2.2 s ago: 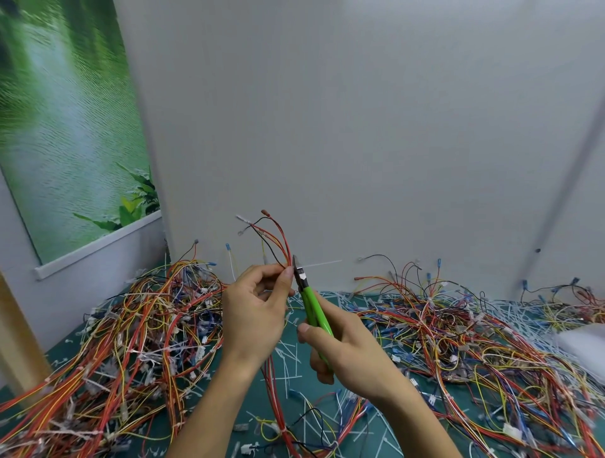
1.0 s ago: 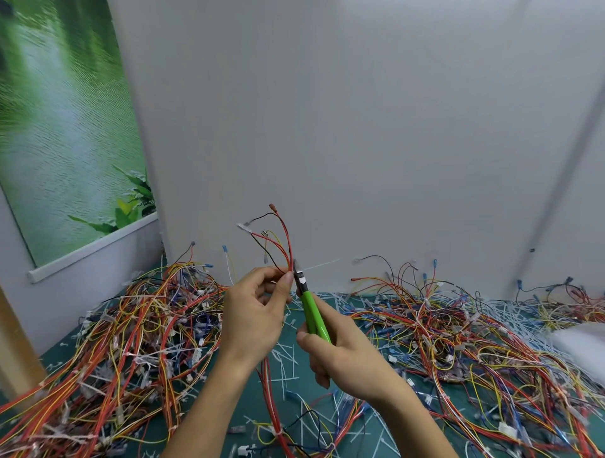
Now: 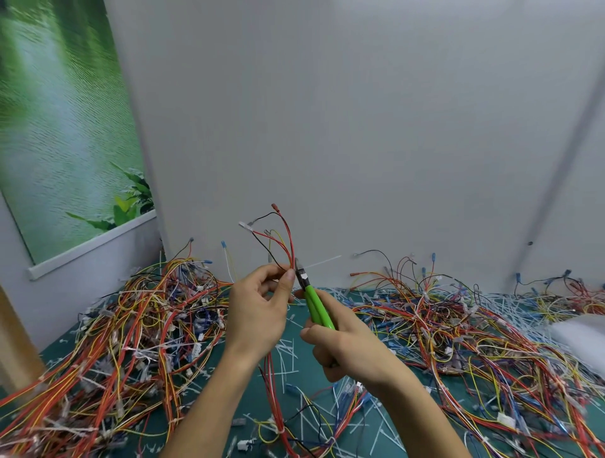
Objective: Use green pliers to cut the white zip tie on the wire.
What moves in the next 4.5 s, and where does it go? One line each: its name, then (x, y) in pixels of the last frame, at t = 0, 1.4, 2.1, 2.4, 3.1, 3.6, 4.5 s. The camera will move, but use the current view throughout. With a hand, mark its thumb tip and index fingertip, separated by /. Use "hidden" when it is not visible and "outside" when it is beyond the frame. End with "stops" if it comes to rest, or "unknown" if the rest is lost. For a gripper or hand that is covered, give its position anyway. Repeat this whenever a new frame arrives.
right hand: (302, 333)/(291, 300) (293, 320)/(286, 298) (297, 332)/(286, 300) (286, 337)/(288, 310) (288, 344)/(288, 311) (298, 345)/(286, 305) (292, 343)/(288, 307)

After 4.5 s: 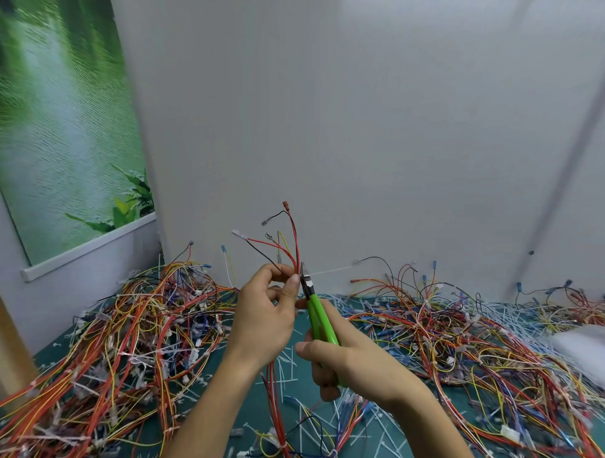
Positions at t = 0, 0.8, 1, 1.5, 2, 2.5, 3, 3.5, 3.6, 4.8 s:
green-handled cutting pliers: (319, 313) (310, 311) (310, 311) (313, 311) (313, 311) (313, 311) (313, 311) (314, 312) (314, 312) (329, 288)
red and yellow wire harness: (270, 370) (269, 369) (268, 368) (268, 370) (268, 370) (266, 370) (267, 371) (267, 371) (267, 371) (267, 345)
right hand: (294, 351)/(289, 313) (288, 339)/(287, 306) (291, 339)/(290, 305) (292, 342)/(289, 307) (288, 347)/(289, 306) (296, 338)/(290, 305) (291, 343)/(290, 307) (294, 343)/(290, 311) (293, 345)/(287, 311) (315, 311)/(298, 290)

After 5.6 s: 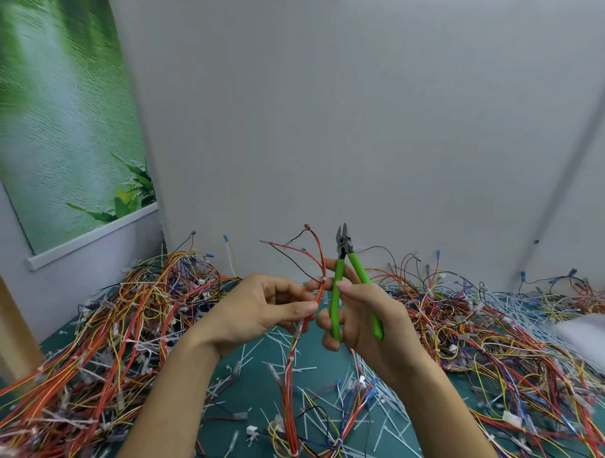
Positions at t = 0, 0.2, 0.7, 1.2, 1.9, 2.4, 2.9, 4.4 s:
green-handled cutting pliers: (344, 266) (351, 266) (354, 265) (349, 267) (365, 260) (354, 267) (358, 262) (382, 252)
red and yellow wire harness: (299, 335) (299, 338) (300, 344) (302, 345) (314, 337) (321, 342) (317, 338) (322, 315)
left hand: (315, 310)/(318, 307) (319, 312)/(325, 309) (326, 318)/(330, 332) (324, 329)/(321, 342) (320, 328)/(327, 321) (330, 326)/(340, 322) (329, 317)/(329, 322) (338, 294)/(335, 301)
right hand: (334, 291)/(315, 264) (322, 295)/(324, 258) (323, 290)/(330, 258) (319, 296)/(329, 255) (334, 287)/(342, 253) (328, 295)/(333, 262) (336, 283)/(336, 256) (347, 274)/(356, 245)

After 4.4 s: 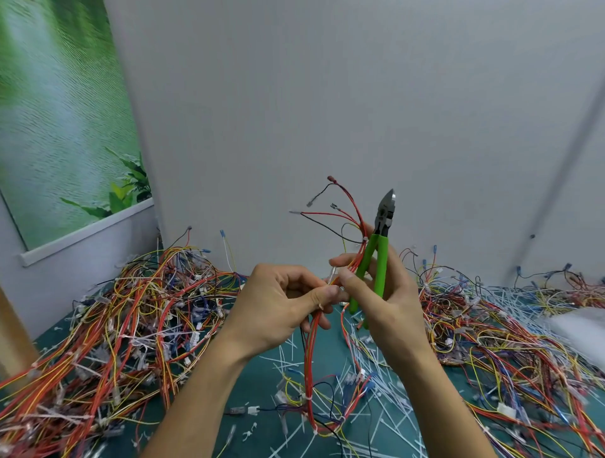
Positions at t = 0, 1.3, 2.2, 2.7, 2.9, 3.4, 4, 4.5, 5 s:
green-handled cutting pliers: (380, 246) (377, 257) (379, 255) (400, 255) (399, 255) (405, 254) (353, 296) (343, 293) (336, 293)
red and yellow wire harness: (320, 310) (328, 296) (329, 290) (333, 287) (331, 285) (320, 283) (298, 271) stops
left hand: (335, 289)/(332, 295) (332, 279)/(331, 281) (331, 276)/(327, 281) (324, 275)/(330, 277) (323, 272)/(328, 273) (314, 265)/(320, 264) (287, 246)/(293, 239) (294, 250)/(298, 240) (297, 251)/(299, 233)
right hand: (344, 269)/(354, 239) (336, 271)/(349, 248) (340, 271)/(354, 250) (359, 268)/(373, 246) (359, 268)/(373, 248) (372, 267)/(386, 247) (336, 319)/(334, 278) (330, 311)/(318, 289) (324, 310)/(312, 295)

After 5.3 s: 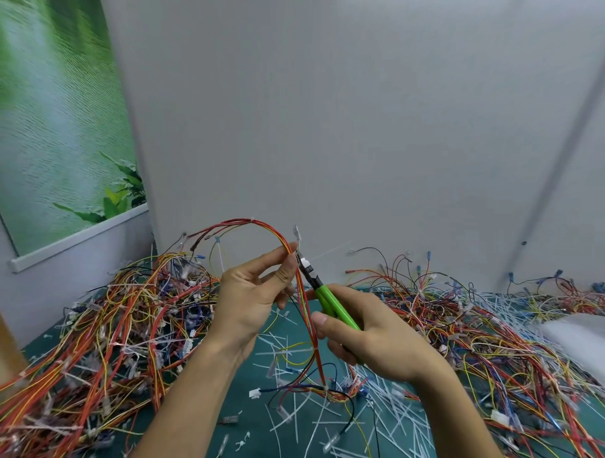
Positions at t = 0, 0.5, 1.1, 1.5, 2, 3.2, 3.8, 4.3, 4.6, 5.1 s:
left hand: (295, 262)/(295, 243) (296, 268)/(298, 248) (297, 265)/(299, 241) (300, 268)/(301, 247) (299, 268)/(302, 250) (299, 263)/(303, 250) (301, 263)/(305, 252) (302, 264)/(306, 251) (301, 264)/(305, 252) (299, 263)/(303, 255)
right hand: (314, 317)/(308, 312) (314, 322)/(307, 311) (311, 320)/(308, 310) (311, 313)/(314, 321) (308, 317)/(310, 319) (304, 314)/(304, 306) (303, 316)/(307, 308) (307, 312)/(310, 309) (299, 316)/(306, 310) (311, 311)/(310, 308)

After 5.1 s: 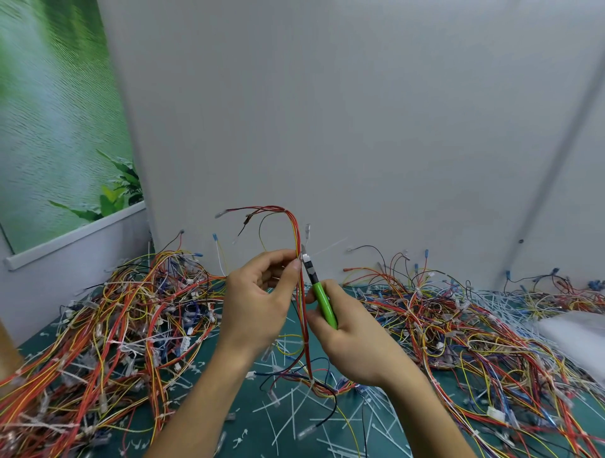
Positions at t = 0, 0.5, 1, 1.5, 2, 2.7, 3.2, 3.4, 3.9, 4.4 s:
right hand: (309, 308)/(307, 305) (291, 311)/(302, 311) (297, 313)/(299, 311) (296, 315)/(299, 314) (296, 313)/(296, 310) (298, 317)/(300, 313) (296, 321)/(297, 315) (299, 321)/(296, 313) (295, 317)/(297, 314) (290, 321)/(294, 313)

